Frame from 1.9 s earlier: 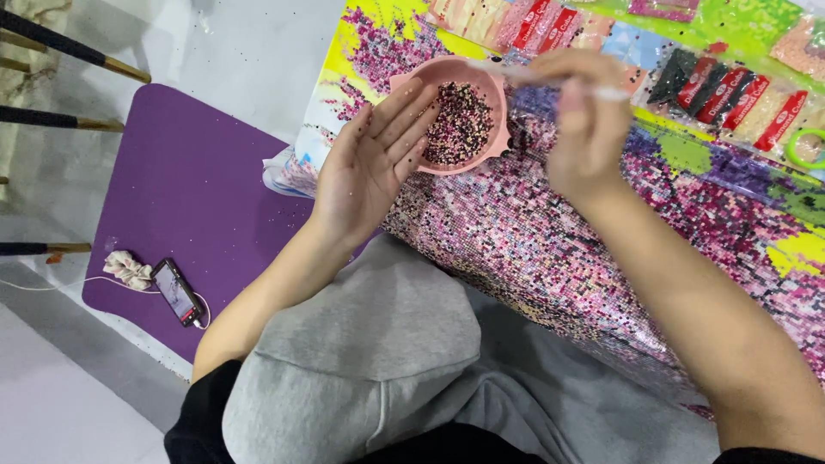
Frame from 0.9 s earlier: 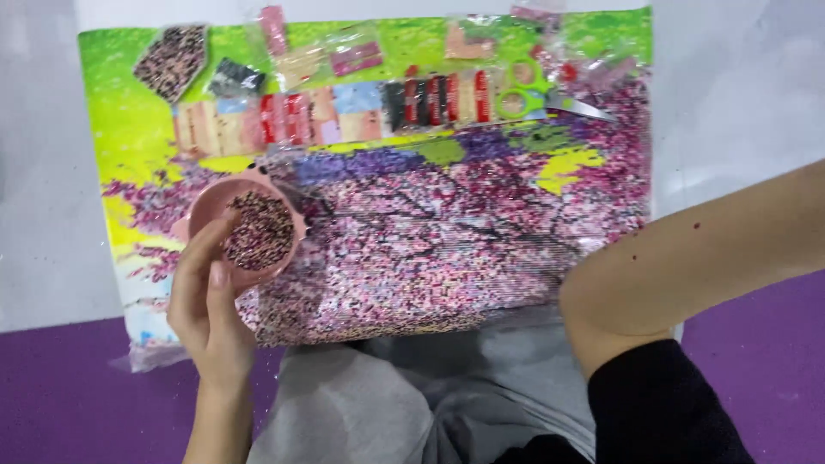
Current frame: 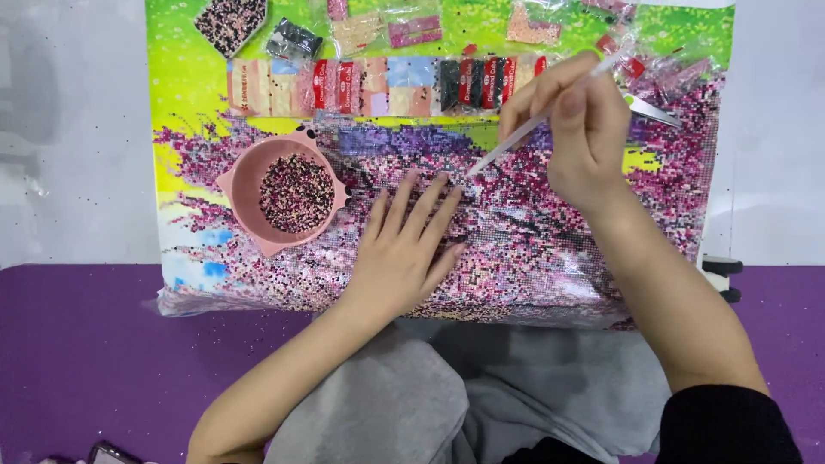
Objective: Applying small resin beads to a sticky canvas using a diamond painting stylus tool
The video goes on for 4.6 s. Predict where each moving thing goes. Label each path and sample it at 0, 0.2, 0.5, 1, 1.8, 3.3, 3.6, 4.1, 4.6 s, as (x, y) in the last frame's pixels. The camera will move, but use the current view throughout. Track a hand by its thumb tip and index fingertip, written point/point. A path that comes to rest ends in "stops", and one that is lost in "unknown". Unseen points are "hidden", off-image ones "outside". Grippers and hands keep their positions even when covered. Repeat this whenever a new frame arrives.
translucent white stylus pen: (547, 113) (528, 107) (513, 123) (511, 137) (516, 121) (642, 121) (660, 116) stops
left hand: (465, 247)/(458, 190) (462, 247)/(457, 188) (463, 249)/(461, 190) (462, 247)/(460, 189) (454, 246)/(447, 194) (508, 193)/(527, 172) (519, 175)/(528, 167) (534, 168)/(536, 161) (490, 107)/(489, 103)
right hand: (569, 88)/(538, 100) (542, 83)/(521, 99) (503, 107)/(509, 56) (510, 135)/(501, 124) (518, 102)/(563, 43) (649, 50)/(602, 62) (678, 43)/(627, 59) (677, 40)/(627, 55) (674, 32)/(631, 51)

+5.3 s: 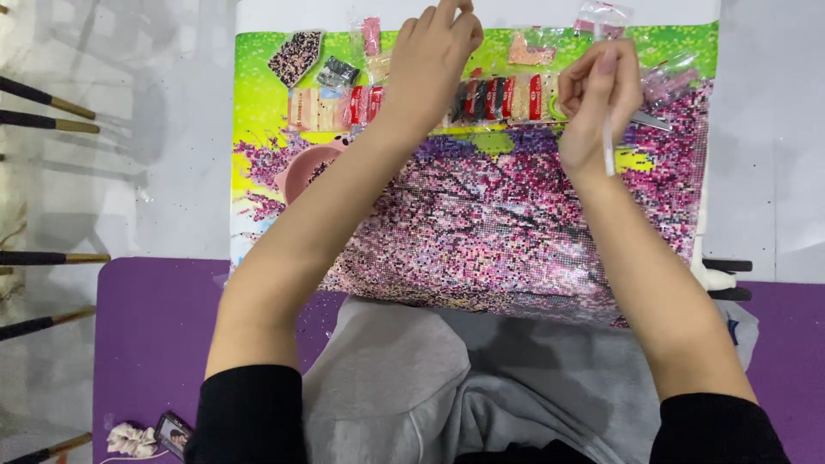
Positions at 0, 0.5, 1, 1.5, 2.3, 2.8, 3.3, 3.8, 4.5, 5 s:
translucent white stylus pen: (605, 106) (586, 109) (572, 111) (567, 113) (562, 119) (559, 120) (556, 121) stops
left hand: (457, 43)/(470, 41) (485, 184)/(496, 182) (469, 200)/(458, 190) (470, 203)/(454, 194) (281, 122)/(287, 159) (277, 126)/(291, 161) (275, 134)/(291, 159) (227, 142)/(283, 185) (224, 145)/(284, 182) (224, 145)/(285, 176)
right hand: (605, 57)/(579, 70) (575, 69)/(557, 79) (559, 75)/(540, 84) (552, 78)/(532, 86) (543, 83)/(527, 95) (541, 86)/(523, 96) (537, 89)/(520, 102) (537, 91)/(520, 106) stops

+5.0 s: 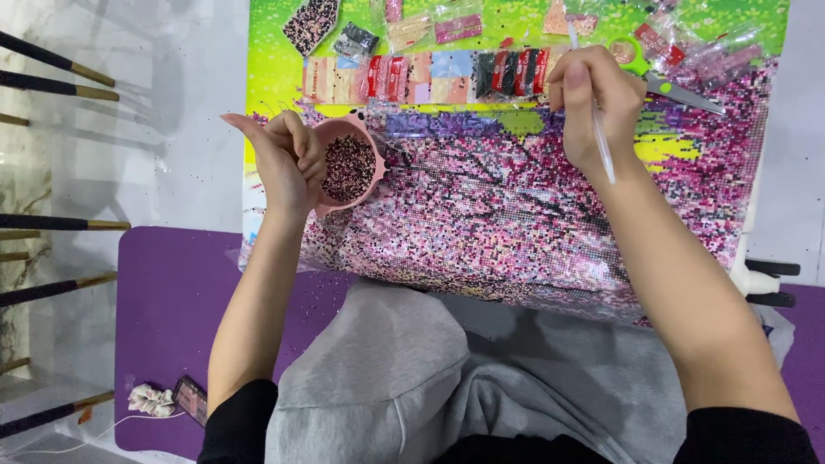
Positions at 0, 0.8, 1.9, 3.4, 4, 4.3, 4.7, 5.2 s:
left hand: (233, 116)/(297, 152) (266, 106)/(316, 137) (267, 112)/(316, 163) (287, 119)/(307, 172) (304, 117)/(299, 86) (300, 124)/(314, 130) (291, 121)/(323, 145) (318, 131)/(335, 130)
right hand: (573, 67)/(550, 84) (570, 69)/(548, 86) (566, 73)/(547, 86) (564, 75)/(545, 89) stops

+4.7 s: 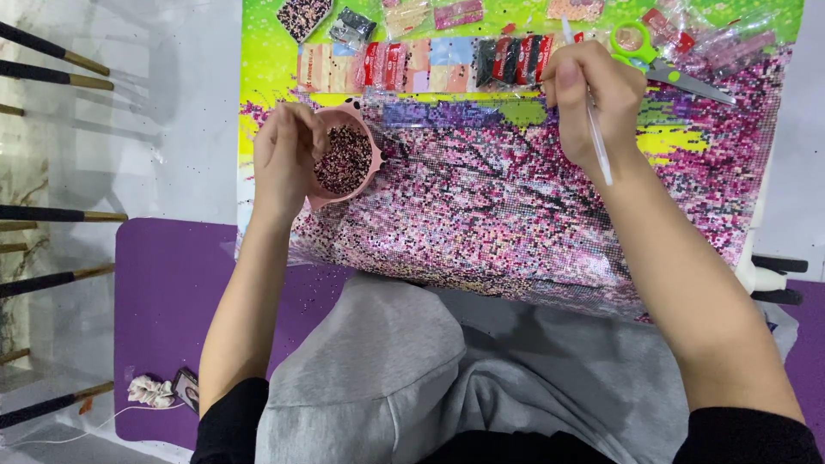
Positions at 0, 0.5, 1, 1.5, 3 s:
left hand: (283, 109)/(318, 135) (313, 121)/(330, 120) (280, 113)/(321, 153) (305, 122)/(302, 88) (310, 150)/(312, 122)

